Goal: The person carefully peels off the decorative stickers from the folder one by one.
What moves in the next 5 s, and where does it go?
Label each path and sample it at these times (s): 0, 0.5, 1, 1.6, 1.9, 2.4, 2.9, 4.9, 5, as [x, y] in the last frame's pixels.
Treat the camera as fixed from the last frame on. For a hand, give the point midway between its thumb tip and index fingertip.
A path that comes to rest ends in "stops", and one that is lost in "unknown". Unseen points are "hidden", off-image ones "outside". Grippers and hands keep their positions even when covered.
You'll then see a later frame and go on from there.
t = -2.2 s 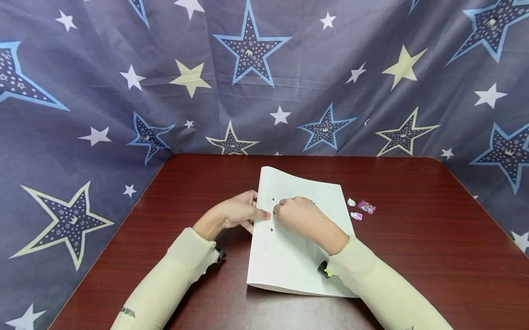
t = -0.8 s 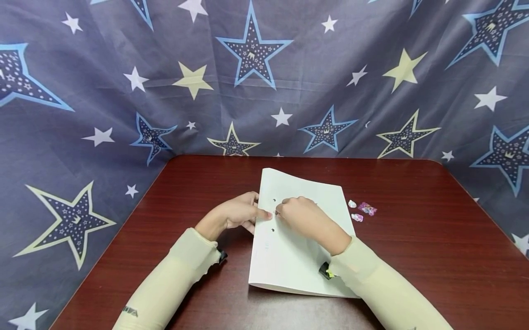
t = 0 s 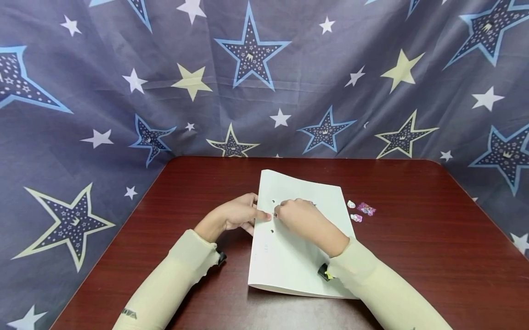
right hand: [275, 214] [274, 214] [272, 215] [272, 214] [274, 214] [280, 209] [317, 184] [374, 206] [373, 206]

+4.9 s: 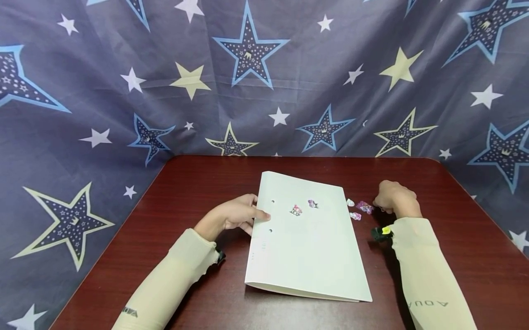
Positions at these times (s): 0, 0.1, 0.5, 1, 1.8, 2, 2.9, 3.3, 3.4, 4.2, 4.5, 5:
right hand: [372, 205] [372, 204] [361, 194] [304, 199] [290, 211] [291, 210] [291, 211] [289, 212] [289, 213] [293, 208] [297, 205] [305, 199]

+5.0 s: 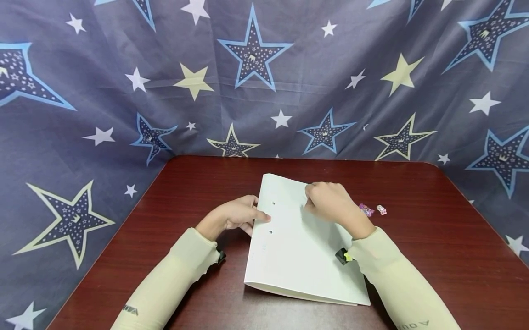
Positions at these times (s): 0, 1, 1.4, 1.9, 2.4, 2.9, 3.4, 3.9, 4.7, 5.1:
right hand: [306, 201] [359, 193] [351, 199] [352, 193] [324, 197] [307, 209] [305, 208] stops

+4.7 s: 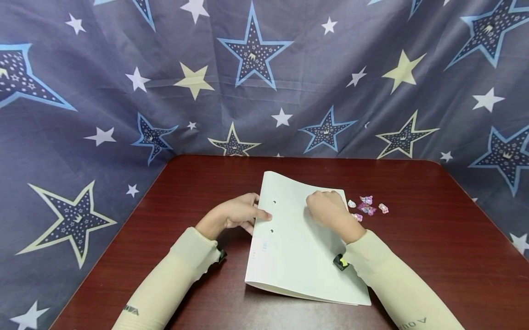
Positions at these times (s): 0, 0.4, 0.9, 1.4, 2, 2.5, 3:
purple cartoon character sticker: hidden hidden hidden hidden [314, 200] [333, 187] hidden
right hand: [306, 207] [304, 209] [305, 211] [306, 210] [312, 201] [329, 191] unknown

